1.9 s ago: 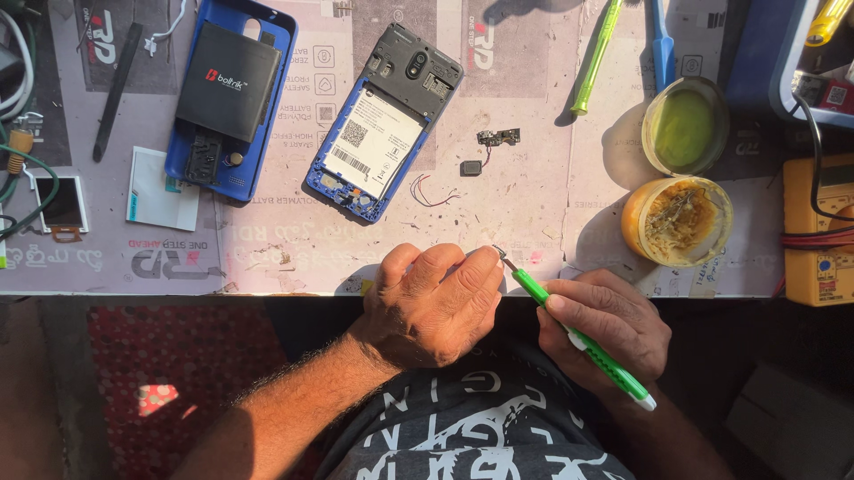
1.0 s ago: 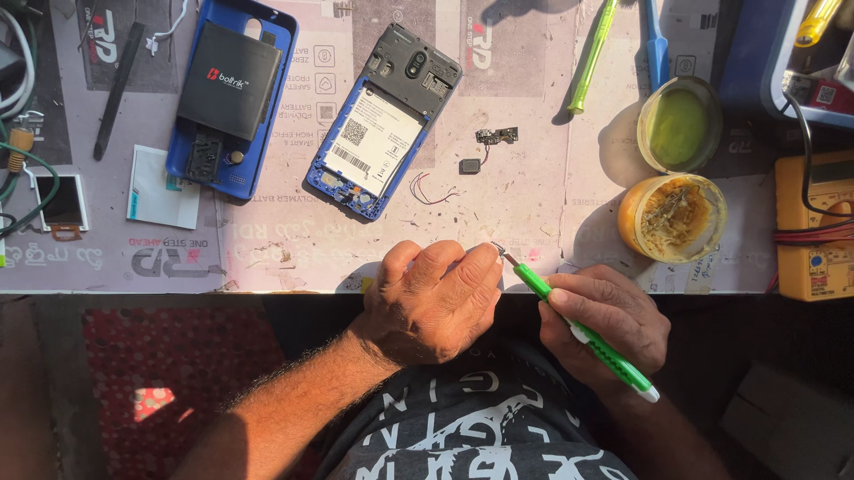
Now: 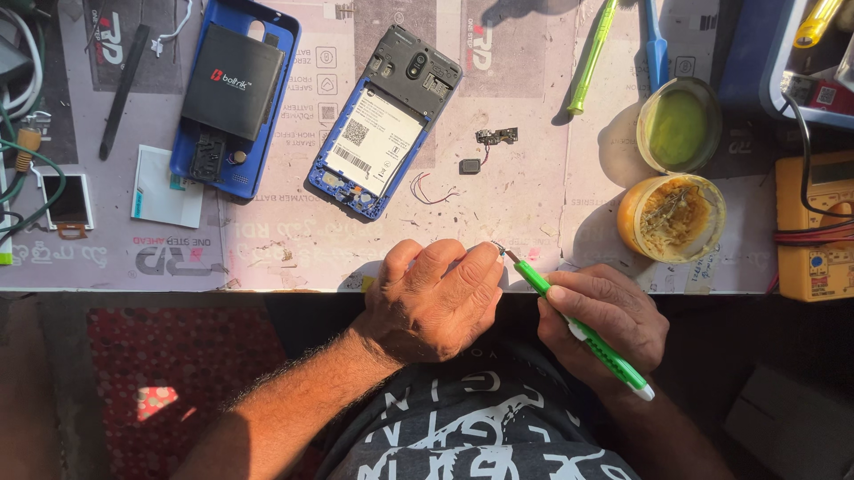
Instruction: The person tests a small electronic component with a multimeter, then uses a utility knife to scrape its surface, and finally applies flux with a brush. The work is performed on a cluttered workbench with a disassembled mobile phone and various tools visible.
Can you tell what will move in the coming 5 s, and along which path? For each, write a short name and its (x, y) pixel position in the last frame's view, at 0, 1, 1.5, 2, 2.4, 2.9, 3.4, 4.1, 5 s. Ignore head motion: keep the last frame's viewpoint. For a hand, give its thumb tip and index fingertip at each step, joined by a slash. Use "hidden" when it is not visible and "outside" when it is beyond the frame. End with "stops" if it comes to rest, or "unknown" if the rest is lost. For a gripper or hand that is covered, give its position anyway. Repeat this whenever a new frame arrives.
green utility knife: (582, 328) (582, 328) (581, 326) (583, 324) (583, 322) (620, 332) (596, 332) (601, 334) (612, 327)
small metal electronic component: (500, 249) (502, 250) (499, 248) (500, 246) (500, 246) (506, 245) (503, 246) hidden (497, 270)
left hand: (493, 288)/(495, 267) (495, 290)/(497, 261) (495, 288)/(497, 261) (494, 288)/(497, 259) (496, 289)/(497, 263) (494, 287)/(496, 263) (502, 263)/(498, 240) (479, 258)/(497, 236) (496, 280)/(499, 256)
right hand: (536, 301)/(554, 286) (537, 301)/(555, 286) (537, 297)/(555, 285) (538, 299)/(557, 285) (537, 297)/(555, 284) (580, 303)/(609, 289) (554, 301)/(562, 279) (547, 294)/(568, 283) (558, 286)/(582, 278)

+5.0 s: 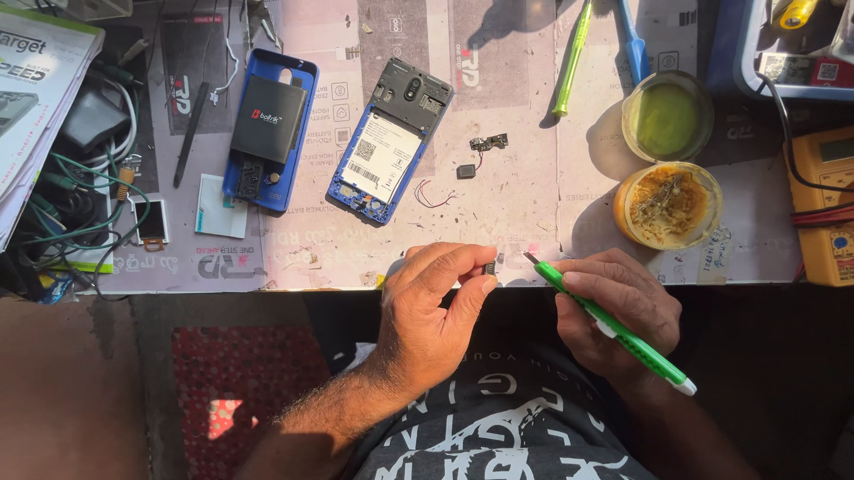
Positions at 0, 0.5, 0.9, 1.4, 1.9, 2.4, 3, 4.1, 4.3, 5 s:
green utility knife: (610, 324) (618, 325) (616, 315) (601, 293) (601, 292) (615, 334) (611, 316) (609, 310) (607, 310) (614, 317)
small metal electronic component: (490, 268) (498, 267) (498, 268) (499, 274) (501, 275) (500, 268) (496, 246) (497, 244) (497, 243) (502, 250)
left hand: (490, 278)/(489, 254) (499, 278)/(495, 252) (501, 281)/(494, 255) (506, 289)/(492, 250) (501, 295)/(510, 261) (499, 283)/(506, 259) (493, 259)/(498, 237) (492, 255)/(498, 235) (493, 253)/(499, 236) (498, 262)/(505, 245)
right hand: (557, 286)/(573, 274) (557, 290)/(577, 275) (565, 285)/(570, 263) (525, 280)/(545, 250) (525, 280)/(544, 249) (574, 304)/(576, 275) (556, 285)/(575, 264) (542, 275)/(574, 265) (541, 275)/(572, 266) (549, 283)/(582, 276)

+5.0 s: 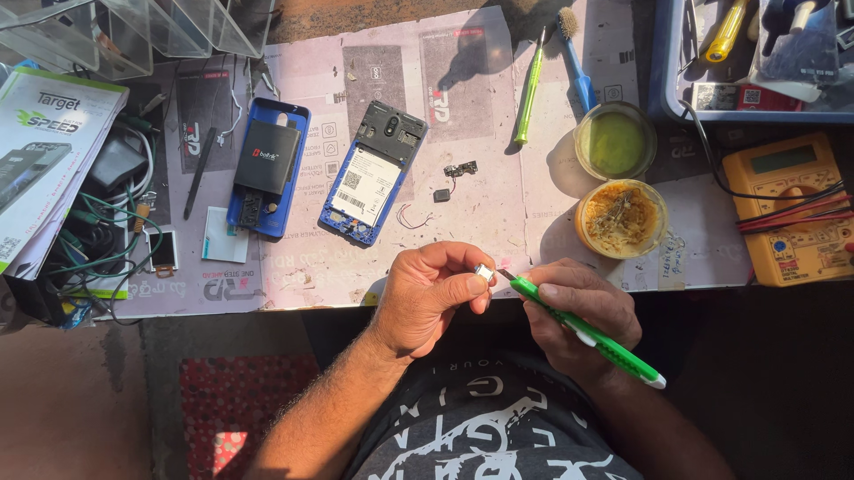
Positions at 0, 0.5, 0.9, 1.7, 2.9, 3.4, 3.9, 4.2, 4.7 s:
green utility knife: (582, 329) (704, 472) (722, 473) (701, 461) (699, 451) (696, 444) (693, 440) (689, 435) (691, 432)
small metal electronic component: (484, 273) (593, 371) (607, 378) (595, 370) (594, 368) (592, 365) (586, 361) stops
left hand: (481, 284)/(488, 269) (588, 380)/(599, 360) (598, 385)/(610, 368) (586, 376)/(598, 359) (590, 375)/(599, 361) (589, 372)/(597, 359) (582, 370)/(592, 354) stops
right hand: (525, 301)/(548, 291) (632, 415)/(658, 406) (643, 411)/(679, 410) (622, 400)/(653, 399) (623, 392)/(649, 389) (620, 386)/(645, 383) (617, 382)/(642, 381) (612, 380)/(637, 378) (613, 377)/(638, 374)

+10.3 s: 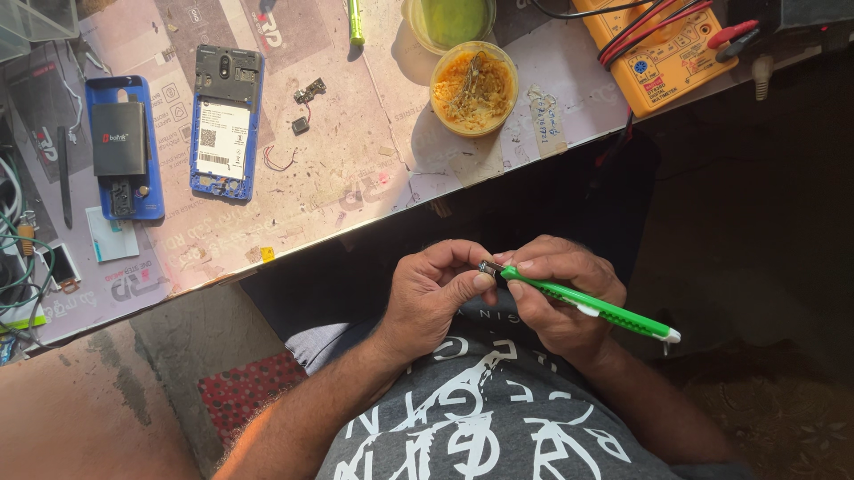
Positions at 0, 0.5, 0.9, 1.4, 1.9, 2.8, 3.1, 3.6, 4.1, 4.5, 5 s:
green utility knife: (584, 303) (580, 301) (583, 302) (582, 300) (581, 299) (571, 300) (595, 323) (516, 123) (525, 96) stops
small metal electronic component: (487, 268) (485, 268) (487, 269) (487, 268) (487, 268) (482, 268) (467, 268) (376, 256) (373, 198) (369, 189) (368, 198)
left hand: (484, 278)/(493, 265) (485, 277)/(493, 265) (486, 277)/(494, 265) (486, 275)/(494, 264) (485, 277)/(494, 265) (479, 277)/(488, 265) (466, 275)/(473, 263) (371, 264)/(380, 243) (366, 202)/(372, 188) (367, 197)/(362, 178) (285, 216)/(270, 219)
right hand: (513, 274)/(522, 262) (511, 275)/(517, 264) (511, 274)/(520, 264) (511, 272)/(521, 262) (509, 271)/(518, 261) (502, 274)/(508, 263) (517, 271)/(533, 259) (544, 115)/(492, 83) (508, 180)/(505, 167) (462, 230)/(459, 217) (484, 203)/(482, 188)

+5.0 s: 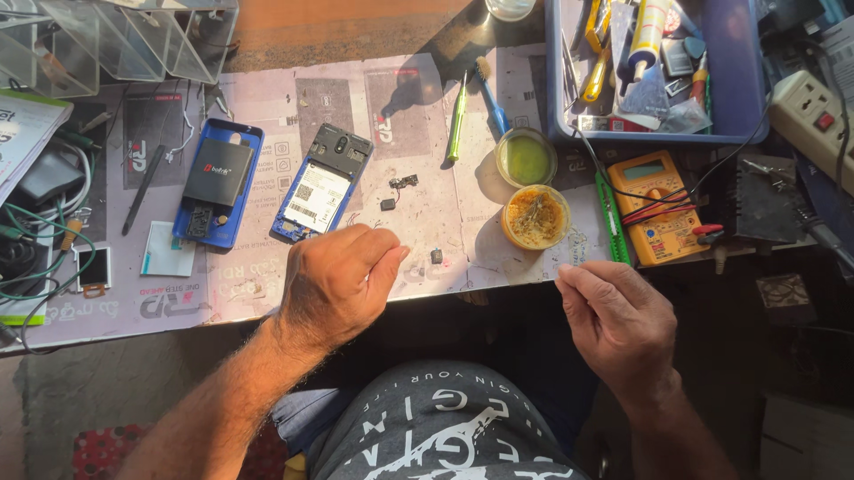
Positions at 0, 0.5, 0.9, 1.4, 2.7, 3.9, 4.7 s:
lime green screwdriver: (458, 119) (458, 119) (458, 119) (458, 119) (458, 119) (628, 260) (615, 246)
left hand: (400, 253)/(389, 252) (372, 262)/(347, 285) (372, 257)/(348, 277) (376, 249)/(358, 267) (368, 243)/(347, 262) (396, 259)/(386, 244) (511, 264)/(517, 209)
right hand: (557, 280)/(565, 269) (651, 209)/(668, 202) (746, 274)/(767, 264) (647, 265)/(659, 257) (575, 230)/(588, 220) (624, 255)/(647, 243) (613, 246)/(631, 234)

